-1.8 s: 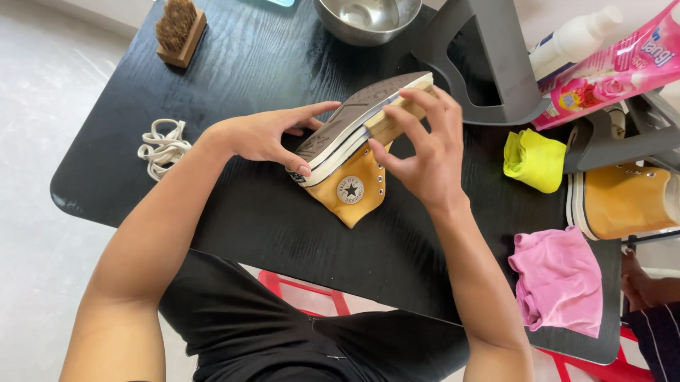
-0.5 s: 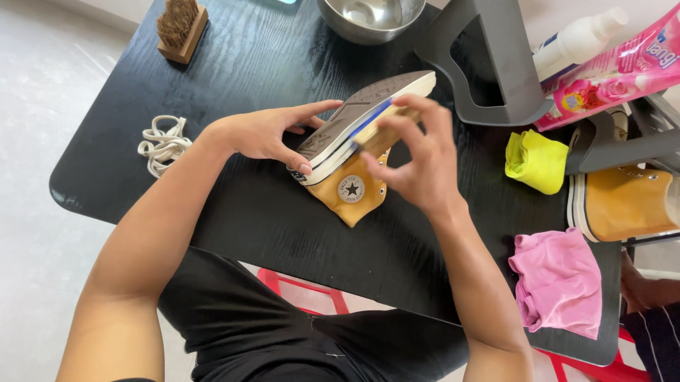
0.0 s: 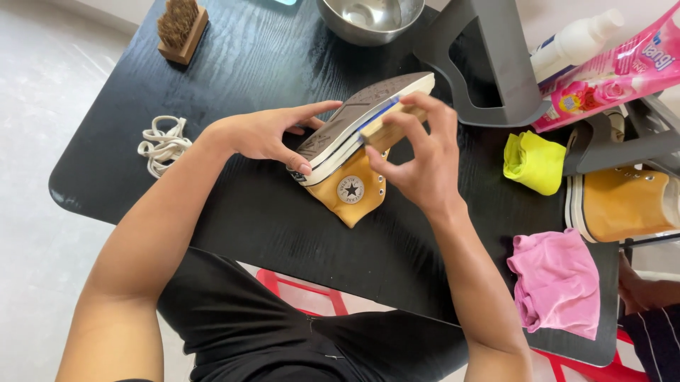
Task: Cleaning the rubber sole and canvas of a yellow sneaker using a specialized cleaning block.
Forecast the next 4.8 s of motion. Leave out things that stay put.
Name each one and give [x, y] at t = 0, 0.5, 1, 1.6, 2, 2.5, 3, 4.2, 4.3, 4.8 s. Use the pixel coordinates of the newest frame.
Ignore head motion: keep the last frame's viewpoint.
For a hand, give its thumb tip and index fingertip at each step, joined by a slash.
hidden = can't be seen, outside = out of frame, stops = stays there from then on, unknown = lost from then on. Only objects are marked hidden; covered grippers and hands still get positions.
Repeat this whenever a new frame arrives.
wooden scrub brush with blue bristles: [389, 123] [366, 141] [379, 130] [363, 139] [358, 149] [385, 127] [377, 131] [365, 144] [380, 127] [372, 135]
right hand: [369, 147]/[386, 120] [349, 171]/[360, 138] [360, 153]/[375, 124] [347, 170]/[358, 140] [342, 183]/[353, 147] [365, 149]/[381, 120] [359, 159]/[374, 126] [349, 175]/[362, 136] [361, 152]/[379, 118] [348, 157]/[369, 116]

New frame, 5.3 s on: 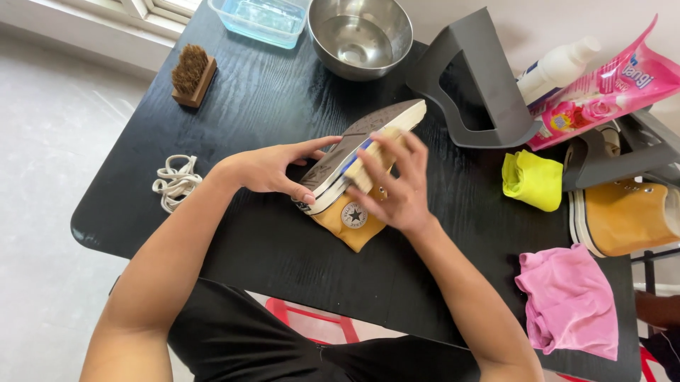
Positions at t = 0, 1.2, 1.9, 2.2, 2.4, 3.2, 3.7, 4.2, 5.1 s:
wooden scrub brush with blue bristles: [372, 159] [386, 158] [382, 160] [385, 161] [385, 163] [388, 165] [386, 165] [394, 146] [375, 157]
left hand: [320, 209]/[338, 138] [325, 207]/[343, 140] [329, 184]/[351, 127] [392, 182]/[405, 154] [436, 195]/[449, 169] [439, 234]/[453, 202] [439, 284]/[468, 239] [421, 257]/[486, 222] [333, 180]/[351, 137]
right hand: [347, 188]/[357, 154] [357, 183]/[363, 153] [356, 183]/[362, 153] [359, 178]/[365, 155] [359, 185]/[366, 157] [360, 188]/[368, 162] [360, 189]/[367, 162] [363, 173]/[372, 150] [358, 192]/[360, 157]

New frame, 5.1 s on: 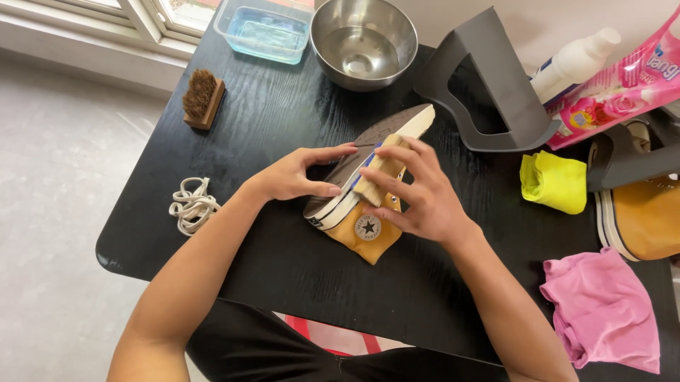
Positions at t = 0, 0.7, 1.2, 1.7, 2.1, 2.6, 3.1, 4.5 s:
wooden scrub brush with blue bristles: [380, 170] [398, 158] [387, 167] [403, 151] [394, 161] [392, 156] [377, 170] [403, 154]
left hand: [340, 195]/[356, 149] [333, 208]/[358, 150] stops
right hand: [365, 205]/[365, 171] [381, 193]/[379, 162] [372, 203]/[370, 168] [373, 186]/[377, 155] [369, 194]/[369, 164] [364, 194]/[364, 166] [363, 203]/[358, 175] [373, 183]/[384, 161]

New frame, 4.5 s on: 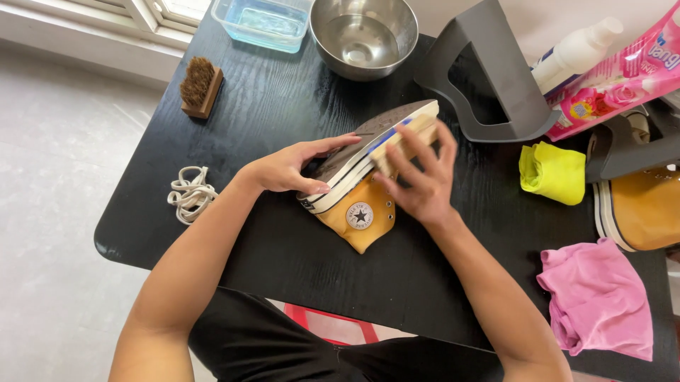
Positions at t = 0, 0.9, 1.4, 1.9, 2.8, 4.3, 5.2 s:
wooden scrub brush with blue bristles: [403, 144] [397, 148] [397, 152] [382, 161] [394, 150] stops
right hand: [372, 173]/[384, 151] [368, 176]/[380, 153] [369, 179]/[381, 158] [358, 187]/[366, 165] [368, 180]/[376, 158] stops

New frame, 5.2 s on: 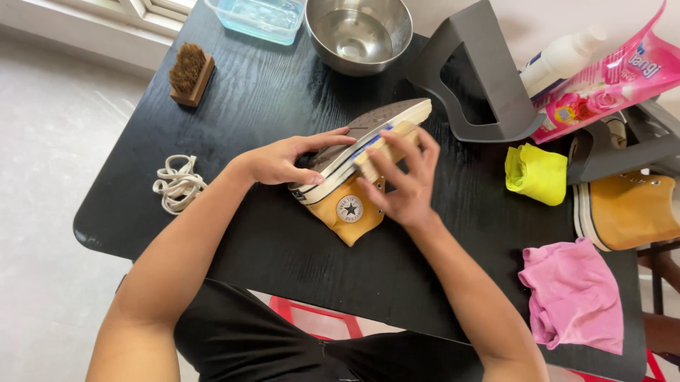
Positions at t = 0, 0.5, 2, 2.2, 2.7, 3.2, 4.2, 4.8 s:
wooden scrub brush with blue bristles: [386, 150] [375, 158] [375, 158] [392, 150] [373, 160] [380, 153] [376, 157] [390, 147]
right hand: [357, 180]/[367, 155] [351, 186]/[358, 161] [351, 188]/[359, 160] [362, 177]/[372, 149] [349, 193]/[357, 164] [354, 189]/[362, 159] [353, 192]/[357, 163] [362, 181]/[369, 153]

